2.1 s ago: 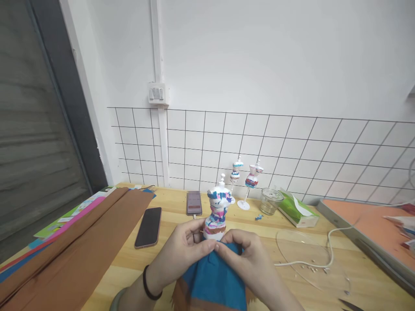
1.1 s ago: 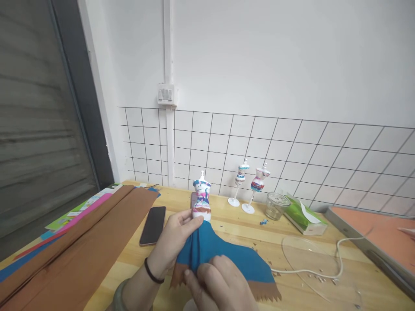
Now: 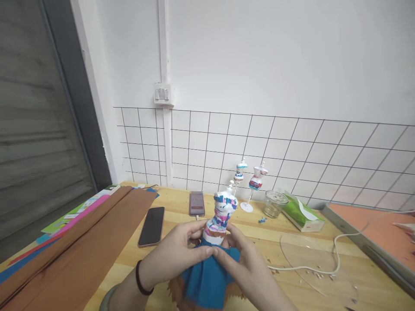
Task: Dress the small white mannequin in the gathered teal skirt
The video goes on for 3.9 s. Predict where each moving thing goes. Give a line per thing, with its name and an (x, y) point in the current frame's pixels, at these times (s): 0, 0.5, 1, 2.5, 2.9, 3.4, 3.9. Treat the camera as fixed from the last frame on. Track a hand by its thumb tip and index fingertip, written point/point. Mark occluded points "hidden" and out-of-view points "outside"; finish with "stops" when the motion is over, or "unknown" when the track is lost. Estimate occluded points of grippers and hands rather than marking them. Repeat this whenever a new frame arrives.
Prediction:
small white mannequin with paper scraps: (219, 224) (215, 219) (217, 217) (217, 214) (212, 210) (198, 201) (201, 202)
teal skirt with brown zigzag hem: (207, 280) (211, 277) (212, 277) (211, 274) (209, 267) (200, 250) (204, 249)
left hand: (220, 250)/(228, 221) (212, 241)/(219, 210) (213, 243)/(219, 210) (218, 236)/(220, 214) (215, 229)/(219, 214) (200, 216)/(205, 208) (201, 216)/(203, 207)
right hand: (214, 246)/(212, 227) (216, 249)/(211, 253) (216, 249)/(207, 247) (218, 240)/(221, 240) (219, 245)/(223, 225) (204, 269)/(192, 255) unknown

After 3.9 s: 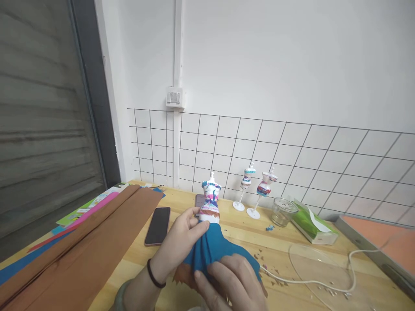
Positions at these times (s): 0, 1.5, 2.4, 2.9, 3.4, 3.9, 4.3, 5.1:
small white mannequin with paper scraps: (210, 205) (227, 216) (231, 218) stops
teal skirt with brown zigzag hem: (213, 252) (217, 276) (222, 275) (226, 275) (227, 277) (228, 276) (229, 278) (225, 278)
left hand: (211, 219)/(211, 210) (221, 233)/(219, 208) (226, 241)/(224, 214) (224, 237)/(222, 211) (224, 238)/(224, 211) (226, 239)/(218, 206) (229, 239)/(215, 204) (225, 239)/(211, 202)

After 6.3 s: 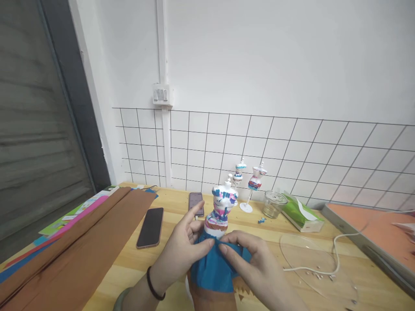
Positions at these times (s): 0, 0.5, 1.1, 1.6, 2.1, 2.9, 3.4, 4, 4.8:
small white mannequin with paper scraps: (220, 216) (219, 214) (220, 213) (197, 200) (197, 201) (199, 202) (215, 218) (219, 217) (217, 214)
teal skirt with brown zigzag hem: (215, 276) (216, 273) (218, 272) (206, 253) (200, 250) (198, 258) (203, 273) (204, 274) (210, 265)
left hand: (218, 238)/(203, 202) (217, 237)/(202, 202) (219, 239)/(205, 204) (202, 214)/(190, 198) (200, 214)/(196, 199) (198, 218)/(189, 194) (209, 237)/(197, 199) (213, 234)/(199, 201) (218, 242)/(204, 203)
right hand: (220, 245)/(216, 250) (218, 239)/(219, 248) (220, 236)/(230, 245) (211, 272)/(211, 237) (204, 274)/(195, 264) (212, 268)/(208, 253) (212, 247)/(220, 257) (212, 244)/(217, 257) (216, 242)/(215, 252)

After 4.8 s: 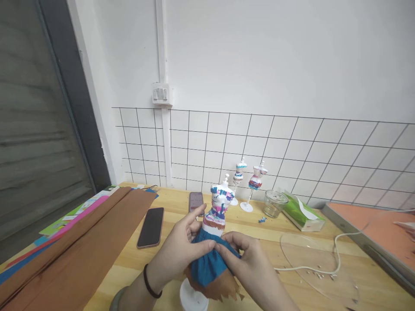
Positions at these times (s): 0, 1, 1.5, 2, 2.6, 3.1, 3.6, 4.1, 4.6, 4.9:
small white mannequin with paper scraps: (217, 214) (219, 215) (220, 215) (208, 208) (195, 200) (193, 198) (213, 219) (220, 227) (217, 223) (217, 218)
teal skirt with brown zigzag hem: (211, 265) (211, 267) (213, 269) (211, 262) (195, 253) (195, 248) (191, 279) (190, 286) (198, 280) (204, 280)
left hand: (218, 242)/(204, 203) (217, 237)/(199, 198) (218, 238)/(201, 199) (212, 225)/(197, 200) (200, 214)/(187, 197) (196, 213)/(187, 195) (209, 241)/(205, 205) (210, 250)/(207, 206) (211, 245)/(204, 201) (214, 242)/(209, 205)
right hand: (216, 242)/(216, 252) (218, 242)/(217, 248) (220, 240)/(221, 249) (222, 243)/(222, 235) (205, 266)/(195, 259) (196, 273)/(188, 271) (215, 249)/(213, 222) (207, 263)/(205, 228) (214, 268)/(221, 261) (211, 259)/(219, 267)

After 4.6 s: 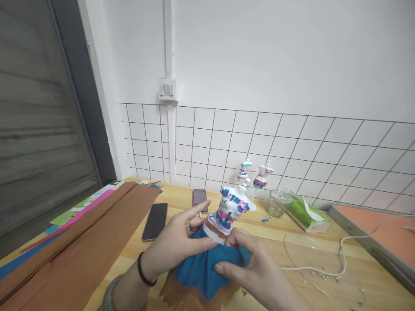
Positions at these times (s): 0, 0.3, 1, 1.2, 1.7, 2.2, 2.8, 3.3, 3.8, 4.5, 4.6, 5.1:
small white mannequin with paper scraps: (224, 219) (223, 215) (223, 212) (224, 212) (220, 209) (220, 211) (219, 213) (220, 215) (201, 201) (196, 199) stops
teal skirt with brown zigzag hem: (204, 274) (210, 274) (219, 271) (220, 271) (217, 269) (219, 268) (222, 271) (223, 273) (214, 252) (198, 248) (197, 249) (195, 252)
left hand: (217, 241)/(210, 198) (221, 238)/(215, 201) (224, 242)/(223, 210) (223, 239)/(222, 209) (221, 232)/(216, 206) (220, 233)/(217, 206) (224, 238)/(225, 212) (226, 238)/(228, 217) (212, 216)/(210, 206) (205, 211)/(206, 205) stops
right hand: (219, 264)/(227, 257) (217, 254)/(225, 262) (223, 239)/(226, 255) (224, 237)/(232, 254) (225, 240)/(221, 242) (227, 240)/(221, 241) (226, 238)/(224, 243) (226, 238)/(227, 245) (227, 265)/(222, 231) (207, 267)/(203, 277) (206, 268)/(203, 278) (215, 272)/(206, 257)

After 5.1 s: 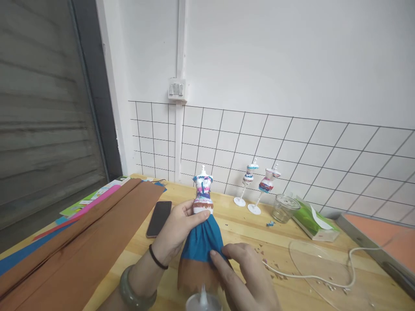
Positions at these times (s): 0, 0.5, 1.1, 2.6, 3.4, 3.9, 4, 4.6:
small white mannequin with paper scraps: (203, 197) (202, 195) (209, 204) (227, 228) (220, 215) (227, 221) (227, 221) (224, 214)
teal skirt with brown zigzag hem: (202, 251) (199, 247) (195, 267) (202, 284) (215, 278) (216, 281) (216, 282) (221, 275)
left hand: (211, 210)/(211, 204) (209, 209)/(209, 203) (213, 226)/(216, 212) (222, 265)/(227, 214) (217, 246)/(219, 204) (229, 248)/(234, 214) (230, 251)/(233, 212) (227, 250)/(226, 205)
right hand: (222, 272)/(212, 257) (215, 271)/(203, 270) (231, 261)/(230, 254) (234, 254)/(213, 235) (230, 259)/(235, 265) (226, 246)/(229, 256) (226, 247)/(230, 255) (233, 250)/(230, 261)

